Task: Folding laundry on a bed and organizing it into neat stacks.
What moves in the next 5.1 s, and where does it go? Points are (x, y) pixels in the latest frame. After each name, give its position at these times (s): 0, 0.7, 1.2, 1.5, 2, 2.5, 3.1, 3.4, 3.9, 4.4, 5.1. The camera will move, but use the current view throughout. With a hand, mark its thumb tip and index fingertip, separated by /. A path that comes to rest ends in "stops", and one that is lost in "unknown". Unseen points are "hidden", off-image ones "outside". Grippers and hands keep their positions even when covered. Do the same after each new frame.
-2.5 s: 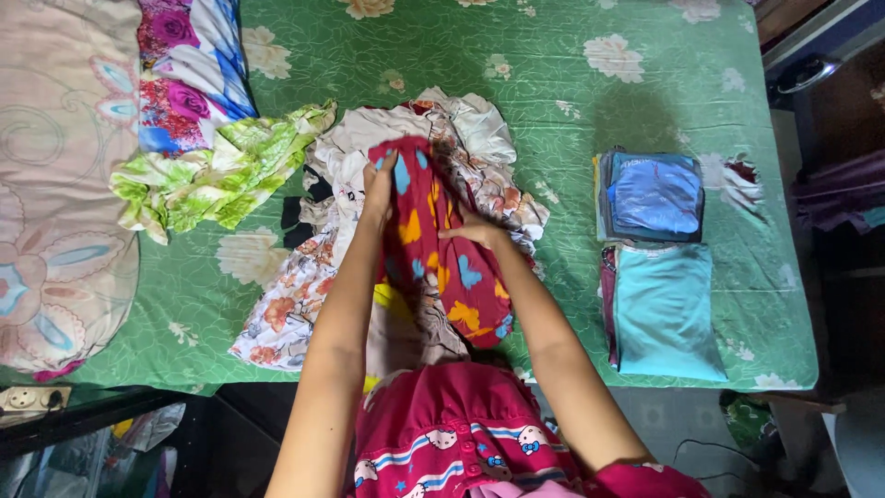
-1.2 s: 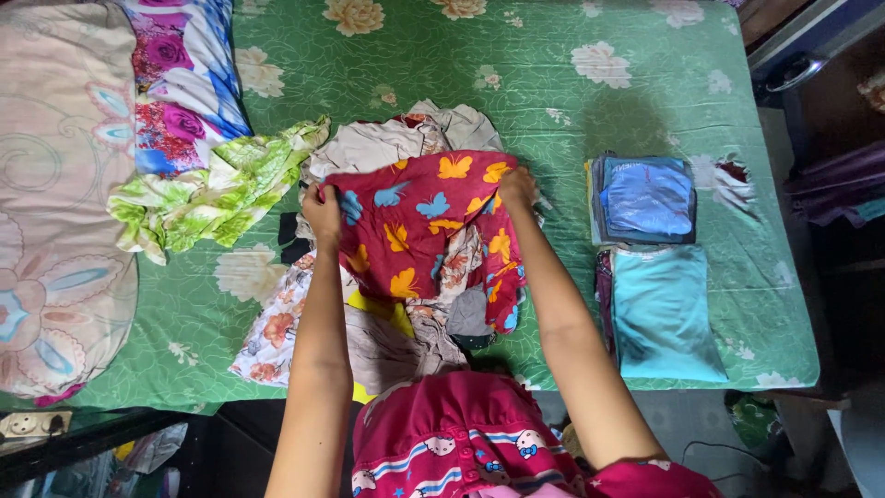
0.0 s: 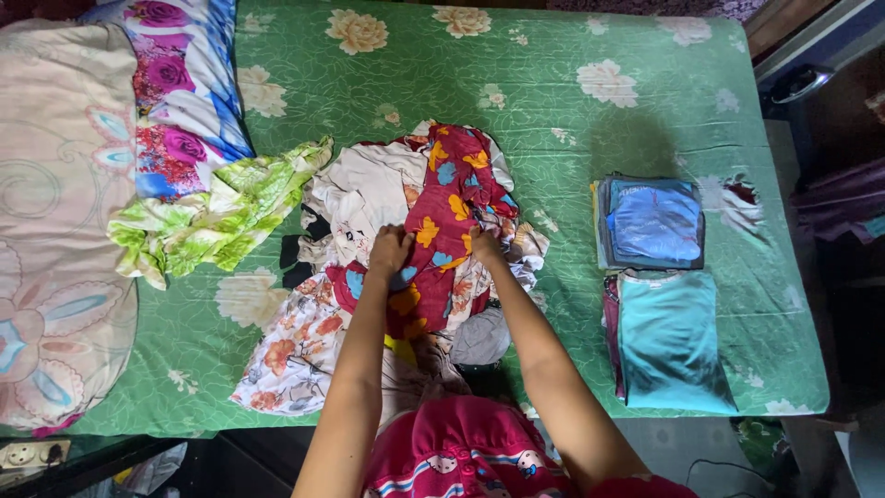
red butterfly-print garment: (436, 228) (423, 235) (432, 238) (425, 238) (414, 240) (403, 234) (416, 230) (412, 221) (426, 204) (427, 170) (428, 145)
left hand: (411, 232)/(404, 227) (375, 214)/(375, 216) (381, 235)/(382, 236) (385, 256)/(385, 259) (348, 205)/(364, 210) (305, 187)/(303, 194) (334, 222)/(336, 212) (330, 210)/(315, 199) (353, 172)/(333, 139) (360, 153)/(341, 91) (363, 115)/(349, 54)
right hand: (471, 225)/(476, 236) (463, 214)/(459, 213) (486, 222)/(475, 234) (463, 238)/(452, 250) (487, 203)/(480, 199) (499, 177)/(509, 163) (508, 219)/(507, 203) (508, 192)/(511, 178) (524, 160)/(512, 148) (533, 108)/(521, 100) (521, 84)/(523, 78)

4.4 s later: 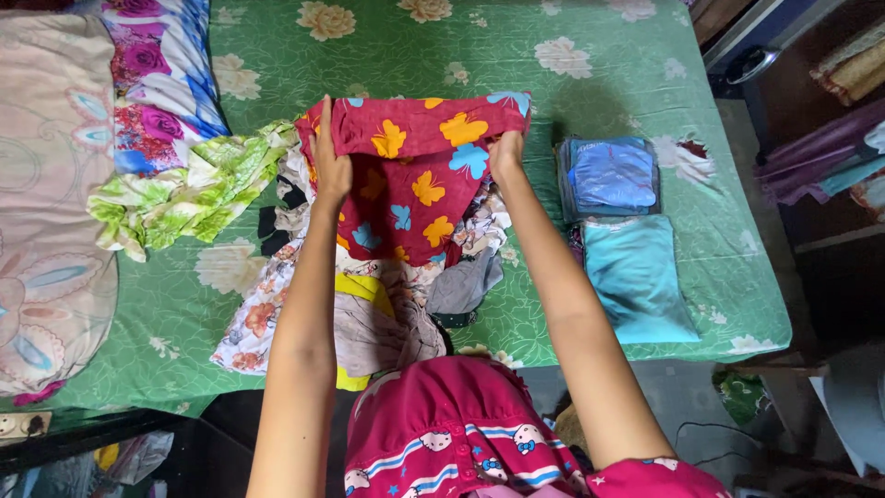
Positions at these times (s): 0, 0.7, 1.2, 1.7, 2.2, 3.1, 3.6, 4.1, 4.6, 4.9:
red butterfly-print garment: (409, 173) (410, 151) (414, 171) (422, 155) (431, 14) (417, 136) (405, 164) (402, 189) stops
left hand: (344, 154)/(325, 95) (347, 120)/(332, 64) (367, 140)/(351, 94) (385, 106)/(363, 55) (381, 48)/outside (345, 188)/(344, 175) (340, 228)/(329, 204) (337, 274)/(327, 245) (344, 265)/(329, 248) (331, 257)/(304, 236)
right hand: (507, 115)/(495, 109) (494, 94)/(496, 90) (483, 114)/(490, 100) (476, 92)/(495, 80) (482, 21)/outside (484, 185)/(499, 154) (482, 213)/(491, 181) (484, 245)/(489, 215) (485, 239)/(490, 231) (490, 243)/(508, 235)

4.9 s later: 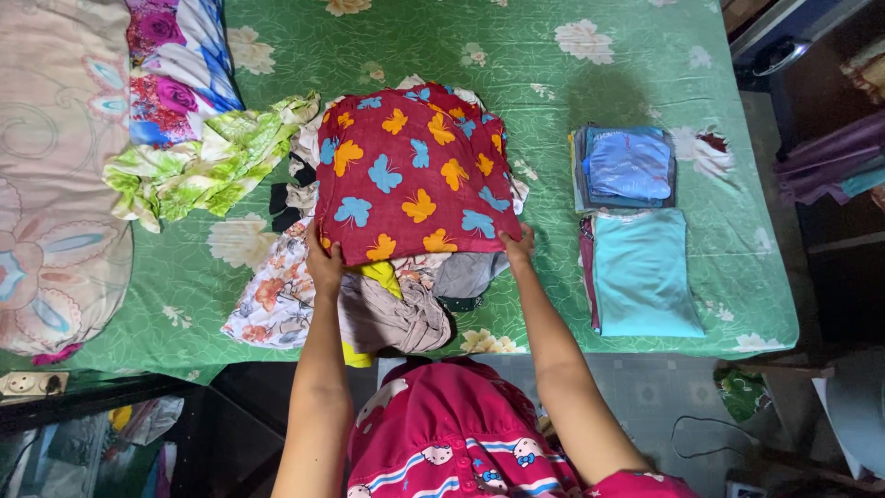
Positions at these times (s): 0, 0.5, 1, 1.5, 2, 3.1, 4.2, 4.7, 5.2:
red butterfly-print garment: (415, 176) (403, 174) (385, 173) (378, 171) (393, 165) (396, 171) (401, 183) (409, 181) (414, 192)
left hand: (337, 241)/(310, 218) (338, 252)/(324, 253) (323, 255)/(315, 258) (309, 255)/(301, 257) (296, 262)/(292, 265) (311, 260)/(312, 262) (342, 246)/(338, 238) (363, 221)/(365, 198) (378, 232)/(378, 206)
right hand: (499, 230)/(518, 222) (469, 233)/(485, 216) (427, 256)/(431, 228) (387, 259)/(384, 237) (353, 258)/(352, 233) (365, 234)/(368, 214) (407, 237)/(408, 235) (420, 235)/(410, 226) (478, 210)/(475, 216)

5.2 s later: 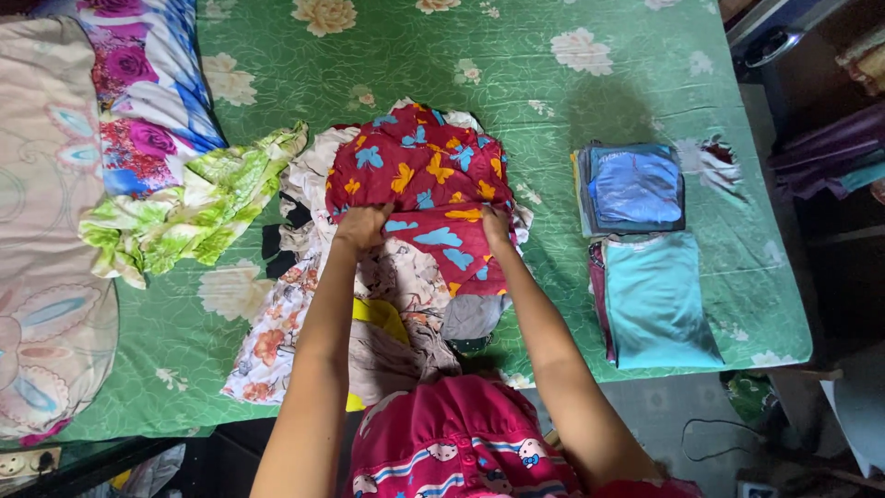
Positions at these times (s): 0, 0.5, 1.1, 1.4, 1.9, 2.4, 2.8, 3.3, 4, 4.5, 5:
red butterfly-print garment: (422, 191) (425, 196) (421, 207) (408, 187) (365, 123) (393, 154) (393, 159) (388, 168) (398, 177) (403, 186) (406, 179)
left hand: (391, 235)/(389, 209) (377, 240)/(380, 219) (379, 233)/(372, 211) (327, 200)/(328, 177) (295, 174)/(283, 146) (322, 218)/(316, 186) (332, 218)/(327, 195) (321, 252)/(325, 228) (336, 203)/(334, 197) (336, 226)/(319, 218) (311, 177)/(303, 172)
right hand: (484, 204)/(481, 209) (493, 236)/(503, 233) (487, 215)/(492, 211) (478, 165)/(476, 163) (481, 104)/(474, 71) (520, 142)/(514, 129) (511, 156)/(507, 169) (500, 192)/(499, 202) (506, 192)/(506, 200) (503, 210)/(507, 219) (509, 200)/(510, 204)

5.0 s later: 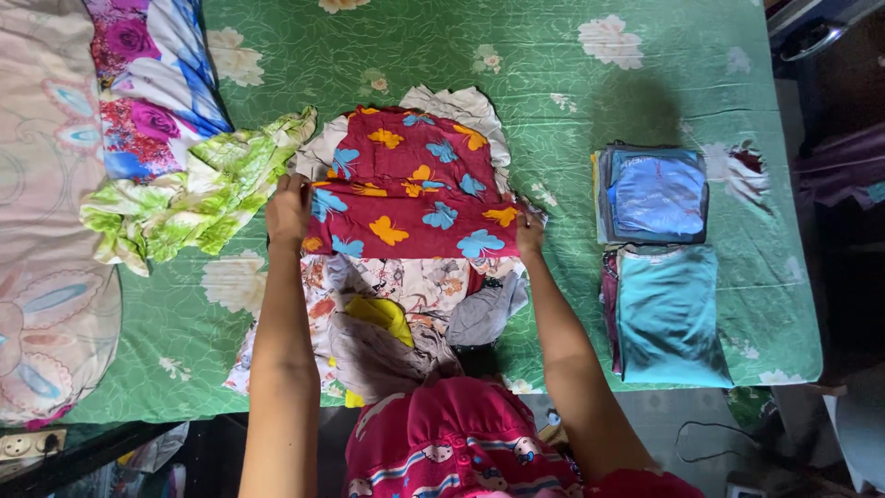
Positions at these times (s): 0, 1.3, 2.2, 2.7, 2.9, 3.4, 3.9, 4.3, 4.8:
red butterfly-print garment: (413, 188) (414, 203) (418, 204) (413, 219) (414, 221) (417, 224) (421, 223) (425, 233) (426, 250)
left hand: (314, 189)/(306, 183) (397, 263)/(392, 230) (364, 270)/(371, 247) (372, 303)/(368, 286) (362, 304)/(365, 289) (353, 301)/(338, 280) (347, 307)/(333, 289) (348, 247)/(339, 231) (373, 191)/(368, 169)
right hand: (519, 210)/(519, 214) (482, 251)/(497, 225) (493, 265)/(486, 248) (487, 284)/(489, 272) (492, 294)/(488, 276) (499, 289)/(498, 271) (504, 304)/(503, 289) (500, 253)/(503, 248) (484, 202)/(485, 190)

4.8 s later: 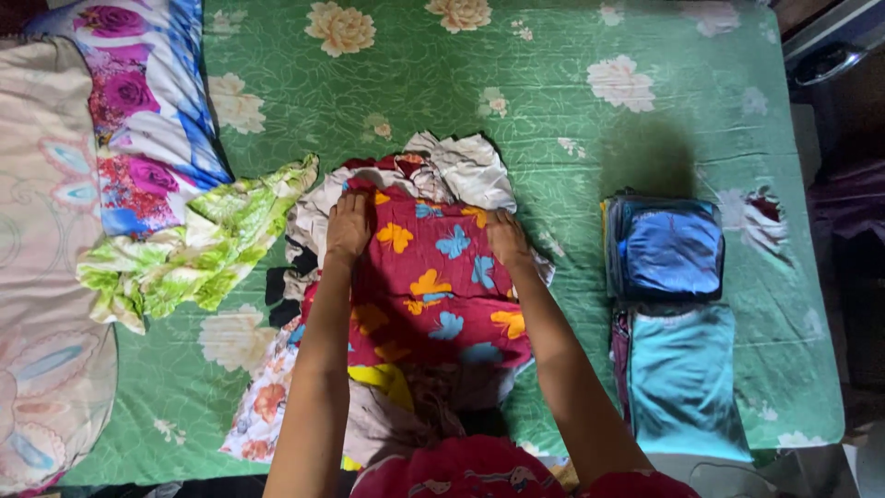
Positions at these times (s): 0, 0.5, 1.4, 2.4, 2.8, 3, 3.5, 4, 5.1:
red butterfly-print garment: (426, 277) (427, 277) (430, 291) (435, 299) (432, 302) stops
left hand: (368, 217)/(363, 193) (381, 210)/(374, 183) (361, 255)/(356, 224) (378, 266)/(370, 259) (372, 267)/(371, 255) (368, 270)/(368, 252) (356, 290)/(357, 265) (345, 308)/(336, 289) (372, 289)/(363, 278)
right hand: (487, 224)/(488, 211) (464, 232)/(468, 190) (503, 253)/(503, 234) (498, 270)/(506, 265) (511, 264)/(514, 245) (521, 260)/(526, 247) (529, 271)/(530, 260) (529, 287)/(532, 276) (518, 254)/(525, 258)

